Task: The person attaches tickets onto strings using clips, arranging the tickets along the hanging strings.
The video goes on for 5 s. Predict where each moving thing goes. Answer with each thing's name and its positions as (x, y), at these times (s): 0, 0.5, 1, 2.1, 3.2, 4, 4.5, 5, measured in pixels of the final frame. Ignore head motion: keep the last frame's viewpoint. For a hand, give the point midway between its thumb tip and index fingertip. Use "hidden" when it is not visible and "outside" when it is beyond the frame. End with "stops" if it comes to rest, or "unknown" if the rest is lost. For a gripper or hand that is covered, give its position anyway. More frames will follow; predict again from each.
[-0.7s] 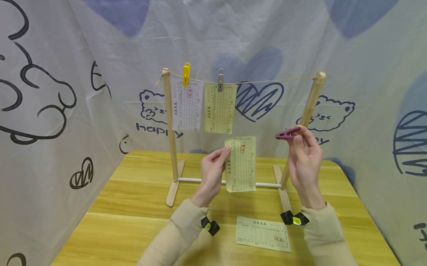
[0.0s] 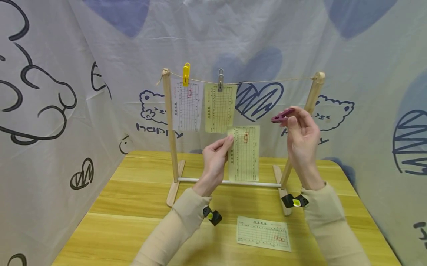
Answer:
pale green paper ticket: (244, 154) (247, 145) (249, 138) (254, 126) (255, 120) (254, 117) stops
maroon clothespin: (283, 115) (280, 103) (277, 92) (269, 77) (260, 74) (258, 77) (257, 80) (257, 82)
left hand: (230, 137) (233, 128) (235, 121) (240, 109) (240, 103) (240, 100) stops
right hand: (283, 113) (280, 100) (277, 88) (269, 72) (257, 65) (254, 67) (252, 70) (251, 72)

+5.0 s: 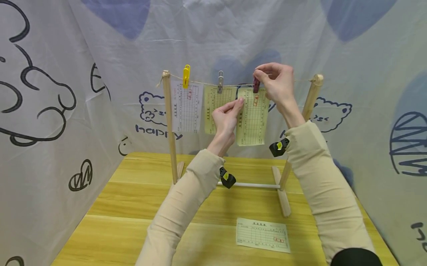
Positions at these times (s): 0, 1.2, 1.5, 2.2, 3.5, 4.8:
left hand: (239, 100) (239, 100) (240, 99) (238, 102) (233, 109) (248, 210)
right hand: (251, 74) (250, 77) (250, 77) (252, 77) (259, 80) (293, 190)

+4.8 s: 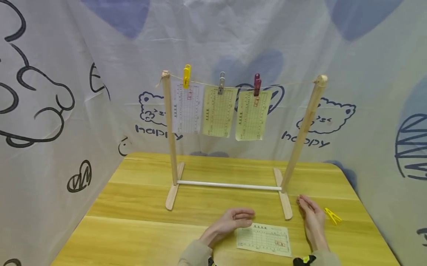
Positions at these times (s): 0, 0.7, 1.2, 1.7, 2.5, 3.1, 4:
pale green paper ticket: (264, 239) (228, 224) (223, 226) (222, 225) (214, 225) (212, 226) (210, 226)
left hand: (249, 213) (216, 204) (227, 201) (229, 207) (221, 207) (220, 208) (220, 211)

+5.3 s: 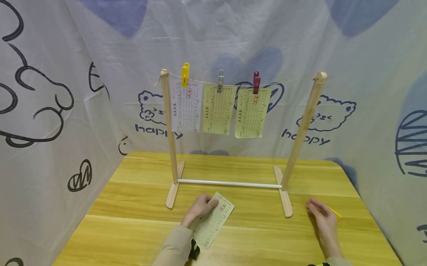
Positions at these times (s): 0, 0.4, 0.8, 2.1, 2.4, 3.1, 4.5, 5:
pale green paper ticket: (213, 219) (213, 219) (213, 220) (213, 220) (213, 220) (214, 219) (215, 216) (222, 210)
yellow clothespin: (336, 214) (336, 214) (331, 211) (309, 203) (309, 204) (309, 204) (314, 193) (315, 186)
left hand: (217, 200) (216, 200) (216, 201) (216, 200) (216, 200) (217, 200) (217, 195) (220, 188)
right hand: (302, 196) (323, 202) (328, 208) (308, 201) (306, 203) (305, 203) (315, 185) (316, 179)

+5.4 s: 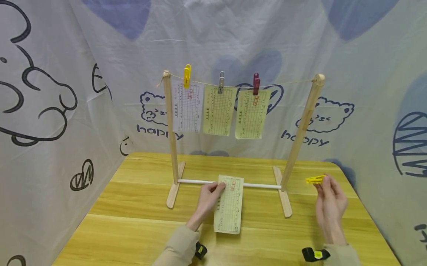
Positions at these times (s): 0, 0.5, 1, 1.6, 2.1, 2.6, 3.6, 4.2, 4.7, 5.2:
pale green paper ticket: (229, 205) (238, 196) (243, 186) (256, 177) (261, 171) (262, 162) (270, 143) (274, 136) (278, 129) (282, 127)
yellow clothespin: (316, 180) (316, 168) (319, 151) (321, 132) (322, 116) (321, 99) (312, 82) (309, 77) (306, 74) (306, 72)
left hand: (224, 184) (230, 178) (235, 173) (242, 166) (246, 160) (246, 149) (254, 130) (258, 123) (263, 117) (266, 112)
right hand: (317, 173) (317, 162) (319, 146) (319, 128) (320, 112) (318, 95) (309, 77) (304, 72) (302, 69) (302, 67)

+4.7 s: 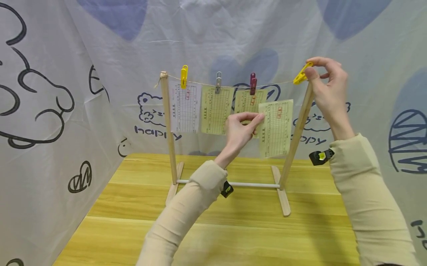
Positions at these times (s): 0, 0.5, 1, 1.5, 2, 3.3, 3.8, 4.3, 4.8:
pale green paper ticket: (276, 129) (279, 126) (280, 124) (281, 121) (282, 120) (283, 117) stops
yellow clothespin: (302, 73) (302, 71) (299, 72) (297, 72) (294, 74) (291, 81) stops
left hand: (260, 116) (263, 112) (265, 109) (266, 106) (267, 104) (269, 102) stops
right hand: (298, 68) (298, 66) (294, 64) (292, 63) (289, 65) (285, 71) stops

